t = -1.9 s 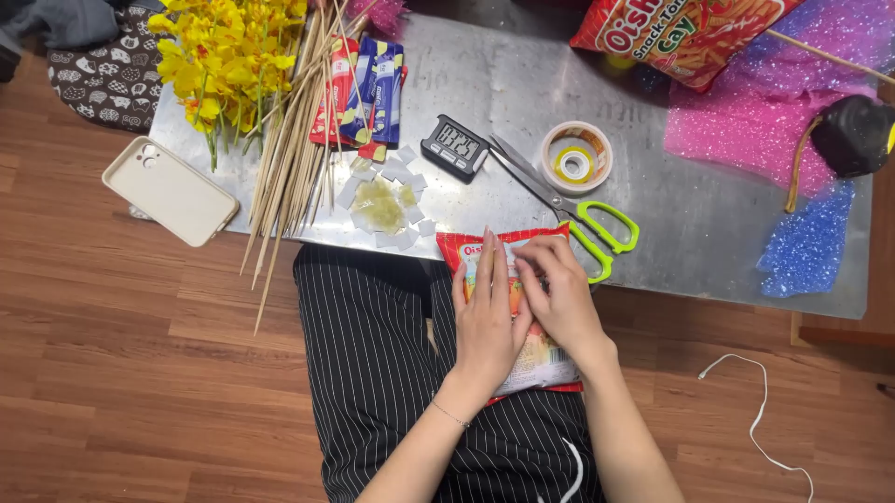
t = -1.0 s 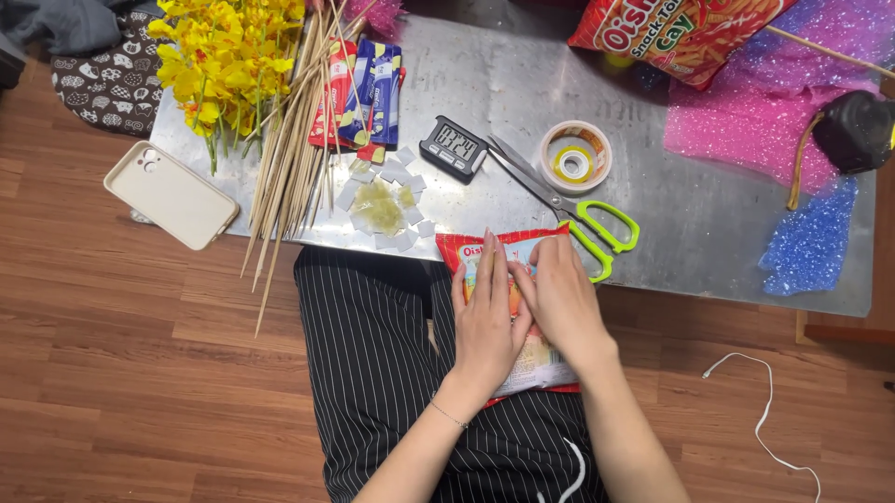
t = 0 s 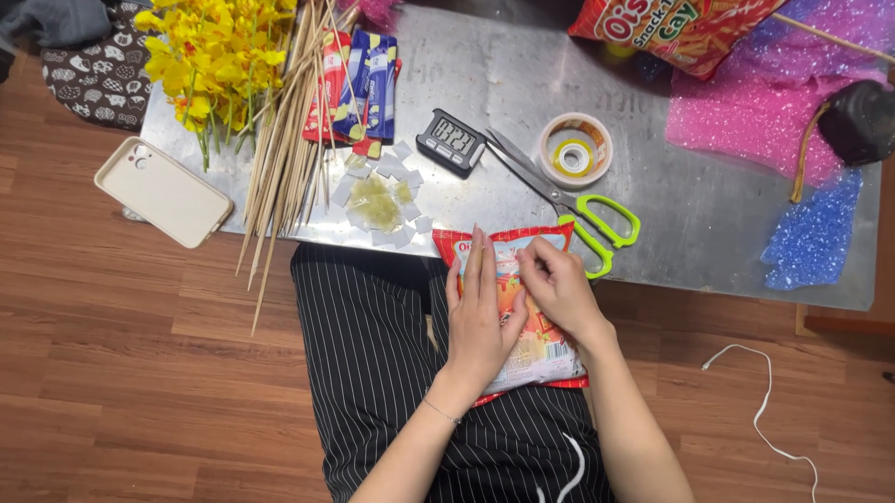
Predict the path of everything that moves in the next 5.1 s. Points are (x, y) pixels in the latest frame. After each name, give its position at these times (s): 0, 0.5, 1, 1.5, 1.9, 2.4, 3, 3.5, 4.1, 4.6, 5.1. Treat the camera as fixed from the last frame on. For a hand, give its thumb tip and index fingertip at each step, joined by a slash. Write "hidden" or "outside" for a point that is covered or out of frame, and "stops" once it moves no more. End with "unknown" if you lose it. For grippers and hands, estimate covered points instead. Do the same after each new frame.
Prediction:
left hand: (522, 291)/(491, 238) (523, 289)/(491, 237) (526, 290)/(493, 238) (528, 291)/(496, 237) (526, 293)/(493, 239) (517, 294)/(486, 240) (504, 288)/(522, 261) (497, 289)/(509, 255) (492, 292)/(492, 252) (521, 293)/(519, 226) (536, 304)/(512, 232)
right hand: (521, 254)/(529, 275) (530, 249)/(529, 273) (543, 246)/(537, 272) (551, 248)/(545, 273) (557, 249)/(549, 273) (561, 249)/(552, 273) (512, 281)/(510, 290) (504, 287)/(515, 304) (523, 280)/(526, 264) stops

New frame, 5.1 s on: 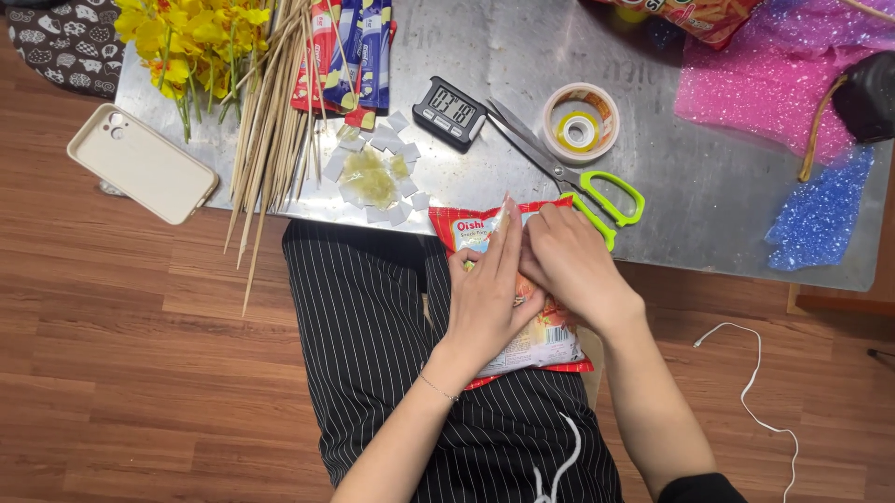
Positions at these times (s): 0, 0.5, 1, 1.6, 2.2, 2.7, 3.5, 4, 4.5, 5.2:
right hand: (524, 258)/(537, 243) (536, 262)/(544, 254) (533, 250)/(534, 243) (539, 247)/(541, 240) (544, 247)/(548, 243) (531, 247)/(538, 240) (529, 245)/(535, 240) (533, 246)/(537, 239) (541, 237)/(542, 227) (533, 249)/(536, 236)

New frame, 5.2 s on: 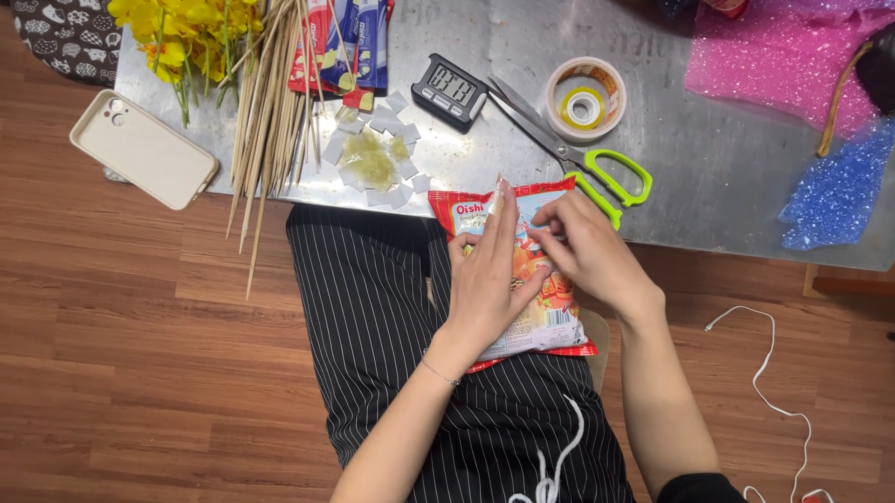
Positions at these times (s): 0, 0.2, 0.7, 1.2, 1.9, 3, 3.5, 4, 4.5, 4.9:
left hand: (549, 266)/(512, 186) (548, 268)/(515, 188) (549, 274)/(518, 207) (488, 250)/(487, 203) (496, 278)/(479, 221) (507, 299)/(525, 261) (511, 284)/(498, 235) (537, 292)/(502, 220) (536, 288)/(507, 216) (537, 286)/(513, 213)
right hand: (537, 238)/(540, 225) (534, 237)/(539, 232) (562, 223)/(566, 222) (550, 238)/(548, 237) (528, 290)/(511, 274) (544, 313)/(526, 301) (596, 275)/(598, 274) (545, 260)/(553, 257) (524, 269)/(523, 250) (528, 268)/(521, 246)

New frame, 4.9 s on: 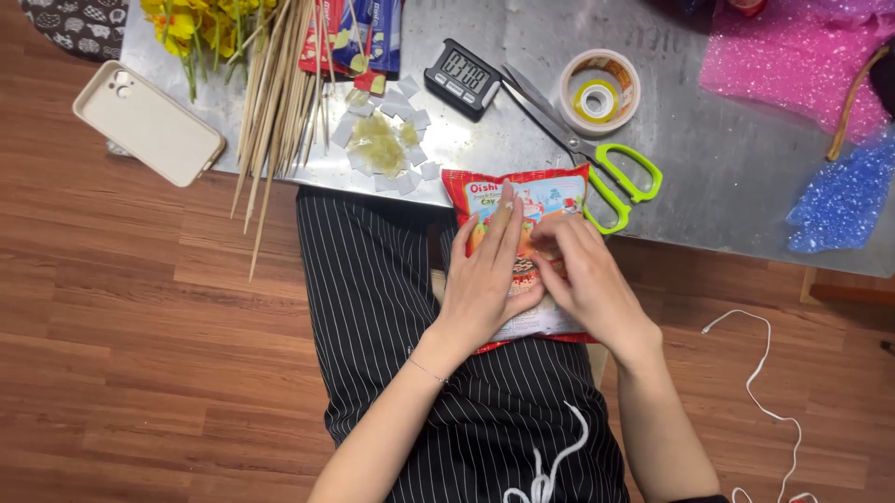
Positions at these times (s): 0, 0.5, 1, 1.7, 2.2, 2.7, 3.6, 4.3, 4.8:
left hand: (544, 276)/(522, 200) (546, 272)/(514, 196) (552, 287)/(505, 192) (554, 290)/(511, 200) (553, 293)/(508, 202) (552, 293)/(516, 203) (521, 259)/(516, 200) (543, 271)/(517, 197) (534, 265)/(515, 202)
right hand: (535, 258)/(529, 235) (537, 250)/(526, 238) (535, 252)/(522, 250) (525, 254)/(521, 234) (522, 268)/(526, 245) (539, 268)/(524, 252) (526, 262)/(518, 237) (542, 275)/(522, 258) (526, 267)/(518, 242)

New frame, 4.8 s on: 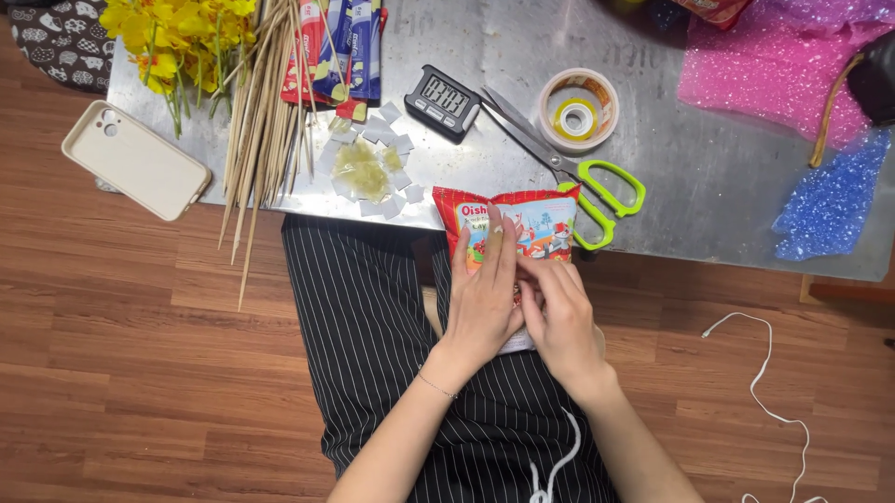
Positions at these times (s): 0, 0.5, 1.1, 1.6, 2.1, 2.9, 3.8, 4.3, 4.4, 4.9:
red Oishi snack bag with light blue picture panel: (506, 270) (507, 267) (505, 265) (508, 267) (511, 265) (514, 272) (513, 298) stops
left hand: (531, 281)/(510, 220) (538, 282)/(495, 206) (541, 279)/(496, 205) (530, 283)/(507, 221) (532, 289)/(497, 211) (553, 296)/(500, 213) (505, 292)/(547, 263) (535, 317)/(552, 268) (541, 318)/(555, 271) (534, 332)/(552, 310)
right hand: (523, 282)/(514, 259) (527, 284)/(528, 280) (552, 267)/(561, 268) (516, 279)/(515, 312) (530, 280)/(524, 313) (551, 296)/(552, 334) (553, 287)/(531, 311) (549, 282)/(542, 312) (539, 280)/(538, 307) (545, 281)/(530, 309)

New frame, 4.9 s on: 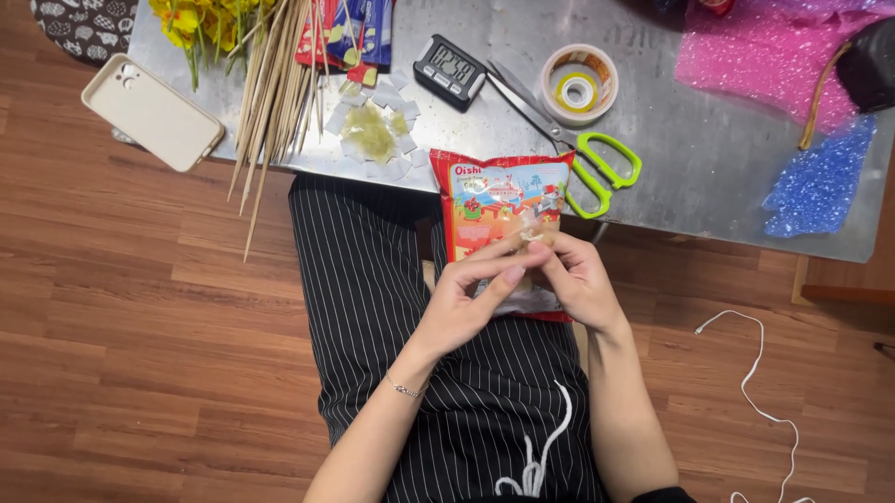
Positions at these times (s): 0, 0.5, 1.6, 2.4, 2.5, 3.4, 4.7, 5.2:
left hand: (526, 272)/(543, 253) (505, 249)/(495, 195) (529, 258)/(494, 175) (528, 258)/(488, 169) (530, 259)/(488, 168) (530, 262)/(513, 178) (526, 251)/(511, 179) (529, 260)/(514, 174)
right hand: (537, 235)/(523, 262) (537, 234)/(538, 220) (510, 237)/(515, 232) (518, 234)/(508, 234) (522, 239)/(511, 235) (530, 236)/(529, 210) (525, 242)/(520, 222) (527, 239)/(522, 228)

